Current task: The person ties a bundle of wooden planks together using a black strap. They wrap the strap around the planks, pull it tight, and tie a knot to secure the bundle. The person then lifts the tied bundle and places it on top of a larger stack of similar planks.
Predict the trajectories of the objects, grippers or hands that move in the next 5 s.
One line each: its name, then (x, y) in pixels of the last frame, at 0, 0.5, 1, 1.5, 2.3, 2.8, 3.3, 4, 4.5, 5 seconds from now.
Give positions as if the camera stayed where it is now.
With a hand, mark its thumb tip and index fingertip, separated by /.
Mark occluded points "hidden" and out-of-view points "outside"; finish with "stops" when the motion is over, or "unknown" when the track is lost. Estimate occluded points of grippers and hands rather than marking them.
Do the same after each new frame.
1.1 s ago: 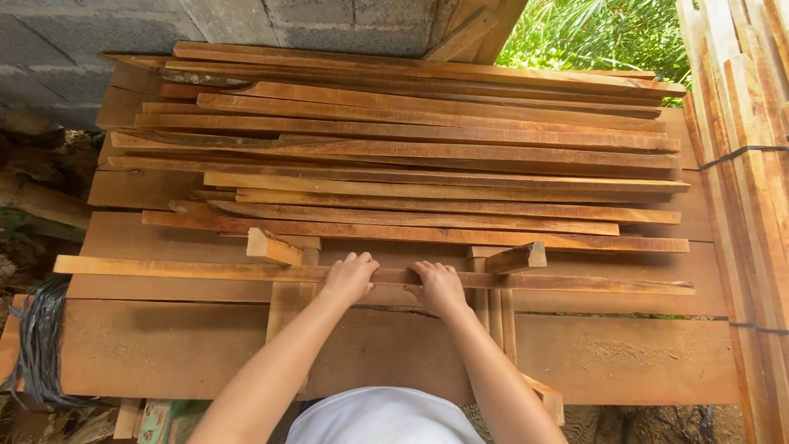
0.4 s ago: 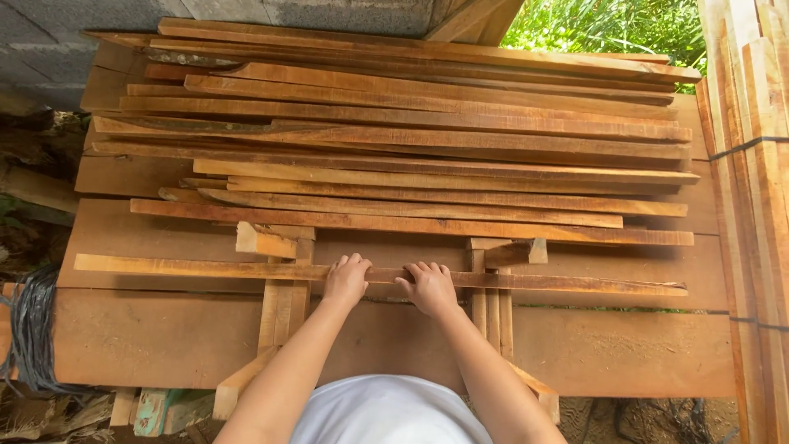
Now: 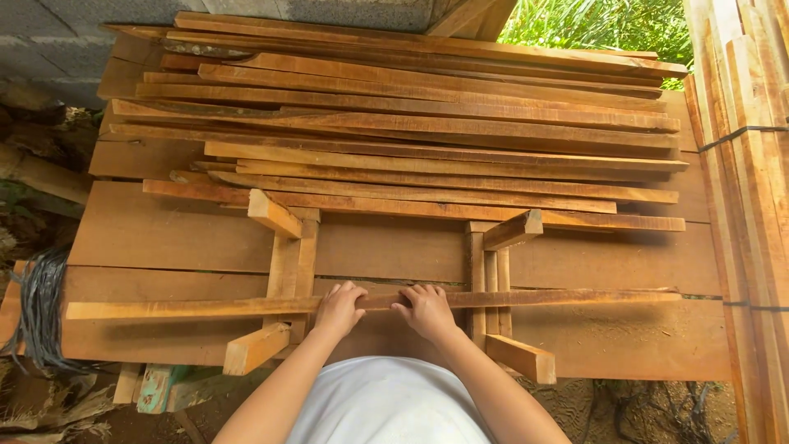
long narrow wooden plank: (376, 302) (373, 324) (372, 326) (374, 322) (389, 301) hidden hidden hidden hidden hidden
long thick wooden plank: (432, 43) (432, 43) (432, 43) (432, 43) (432, 43) (435, 47) (427, 63) (414, 134) (408, 150) (408, 150)
thin wooden plank with pointed end: (401, 55) (401, 55) (401, 55) (401, 55) (401, 55) (401, 55) (411, 65) (402, 126) (402, 138) hidden
thin wooden plank with bark end: (413, 69) (413, 69) (413, 69) (413, 69) (413, 69) (413, 69) (413, 69) (413, 69) (402, 60) (391, 66)
left hand: (361, 315)/(363, 296) (364, 332)/(358, 313) (364, 332)/(359, 316) (364, 330)/(357, 317) (410, 160)/(412, 154) (393, 58)/(382, 34) (388, 63)/(374, 48) (377, 121)/(366, 98) (390, 45)/(363, 33) (375, 58)/(361, 54)
right hand: (395, 307)/(402, 294) (417, 325)/(435, 322) (415, 328)/(434, 327) (413, 325)/(432, 326) (415, 136)/(419, 136) (464, 65)/(483, 41) (462, 74)/(477, 53) (468, 120)/(476, 92) (448, 61)/(467, 48) (453, 69)/(468, 56)

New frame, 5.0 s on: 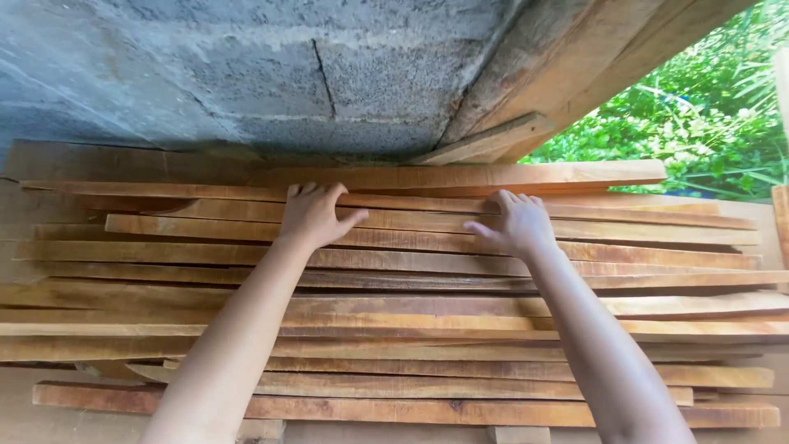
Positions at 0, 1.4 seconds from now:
thin wooden plank with bark end: (385, 202) (384, 269)
wooden plank with curved tapered end: (450, 221) (466, 284)
left hand: (361, 213)/(343, 195) (395, 305)/(359, 255)
right hand: (470, 225)/(492, 200) (466, 303)/(509, 284)

